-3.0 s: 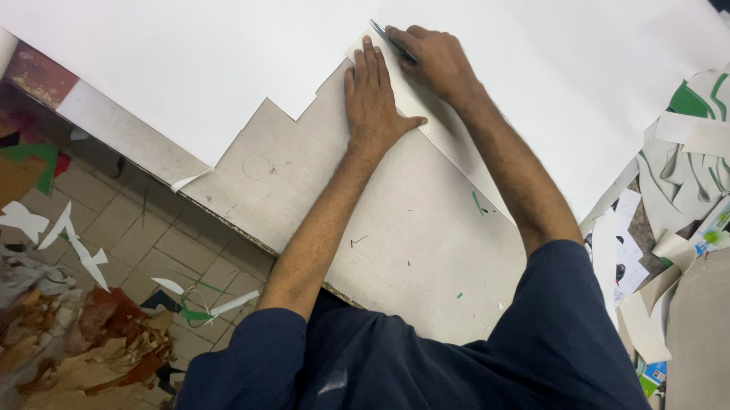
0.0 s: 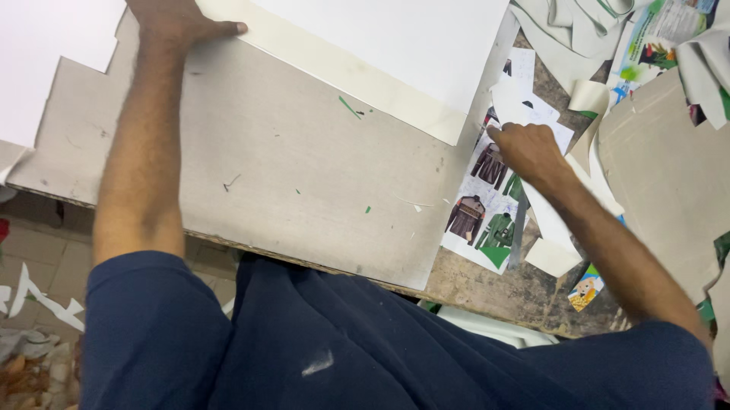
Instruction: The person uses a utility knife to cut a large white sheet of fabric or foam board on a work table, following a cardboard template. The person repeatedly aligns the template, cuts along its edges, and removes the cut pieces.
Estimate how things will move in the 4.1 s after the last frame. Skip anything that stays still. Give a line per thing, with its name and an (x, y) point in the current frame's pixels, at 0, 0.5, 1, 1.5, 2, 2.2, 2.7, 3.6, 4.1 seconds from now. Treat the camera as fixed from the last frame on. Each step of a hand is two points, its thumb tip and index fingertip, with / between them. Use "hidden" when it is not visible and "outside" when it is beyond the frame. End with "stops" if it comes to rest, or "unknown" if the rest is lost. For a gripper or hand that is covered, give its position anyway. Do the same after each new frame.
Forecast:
teal utility knife: (497, 132) (149, 60) outside outside (185, 53) (225, 90) (316, 117) stops
cream template strip: (336, 71) (336, 71) (336, 71) (336, 71) (336, 71) (336, 71) (302, 23) (504, 73) outside
white fabric strip: hidden hidden hidden hidden hidden hidden hidden (517, 104) outside
right hand: (503, 137)/(489, 121) (193, 106)/(199, 77) outside (178, 32)/(152, 9) (249, 83)/(234, 71) (270, 130)/(268, 98) (378, 241)/(391, 219) (434, 230)/(439, 219) (430, 238)/(434, 229)

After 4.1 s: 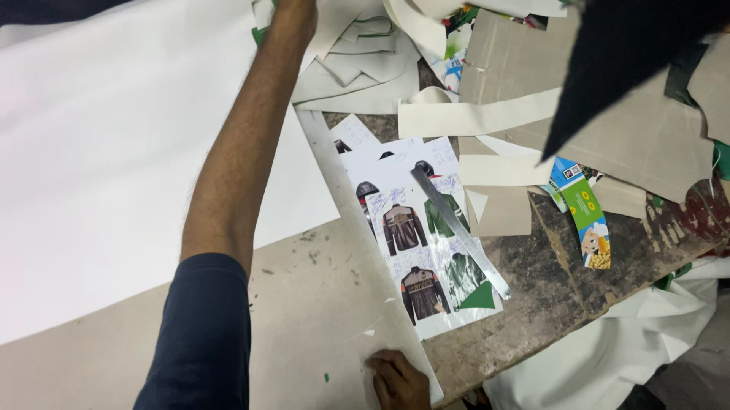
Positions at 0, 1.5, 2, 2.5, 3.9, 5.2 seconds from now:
teal utility knife: outside outside outside outside outside (288, 323)
cream template strip: (485, 116) (485, 116) (485, 116) (485, 116) (355, 120) (192, 300)
large white sheet: (125, 148) outside outside outside outside outside
right hand: (378, 373)/(373, 364) (314, 182)/(320, 179) (346, 278)/(338, 274) (244, 379)/(230, 352) (265, 283)/(292, 281) (318, 301)/(325, 295)

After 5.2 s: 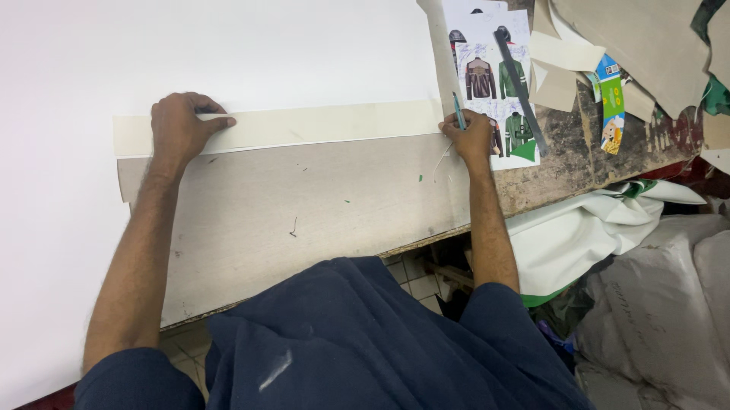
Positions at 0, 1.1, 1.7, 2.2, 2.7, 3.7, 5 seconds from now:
teal utility knife: (459, 112) (446, 124) (449, 121) (452, 123) (450, 125) (392, 125) (307, 149)
cream template strip: (285, 125) (290, 131) (293, 131) (296, 129) (295, 129) (315, 141) (315, 141)
left hand: (231, 124)/(220, 115) (167, 128)/(156, 117) (153, 123)/(145, 118) (155, 123)/(144, 118) (150, 122)/(132, 101) (135, 138)/(141, 128) (154, 140)/(165, 125)
right hand: (442, 127)/(448, 124) (445, 134)/(445, 122) (450, 131)/(450, 119) (451, 132)/(450, 120) (447, 132)/(446, 120) (397, 119)/(384, 107) (320, 141)/(305, 138)

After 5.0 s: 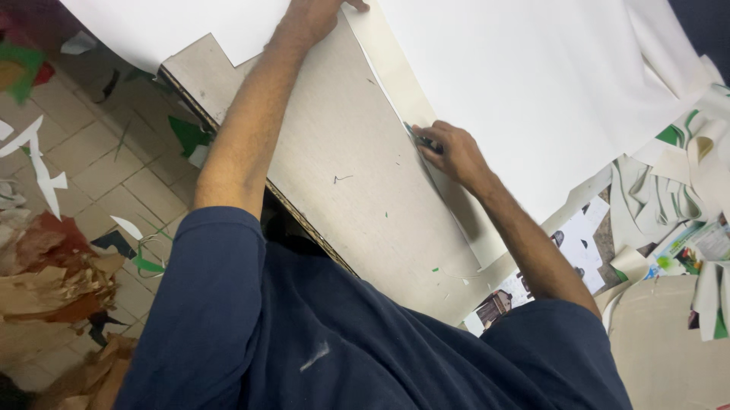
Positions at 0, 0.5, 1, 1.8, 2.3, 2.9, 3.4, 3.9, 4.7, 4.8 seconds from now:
teal utility knife: (424, 139) (476, 174) (365, 27) (411, 87) (489, 189) (532, 285) (391, 257) (363, 22) (331, 93) (349, 116)
left hand: (340, 2)/(358, 6) (368, 37)/(352, 26) (391, 118)/(348, 39) (389, 114)/(354, 29) (394, 84)/(364, 13) (389, 77)/outside (353, 16)/(360, 8) (380, 36)/(393, 28) (380, 66)/(389, 35) (383, 66)/(388, 37)
right hand: (420, 150)/(415, 135) (470, 190)/(466, 174) (368, 38)/(362, 15) (410, 97)/(404, 73) (480, 190)/(478, 174) (526, 291)/(521, 266) (381, 244)/(387, 222) (352, 33)/(375, 24) (328, 125)/(344, 105) (351, 147)/(373, 131)

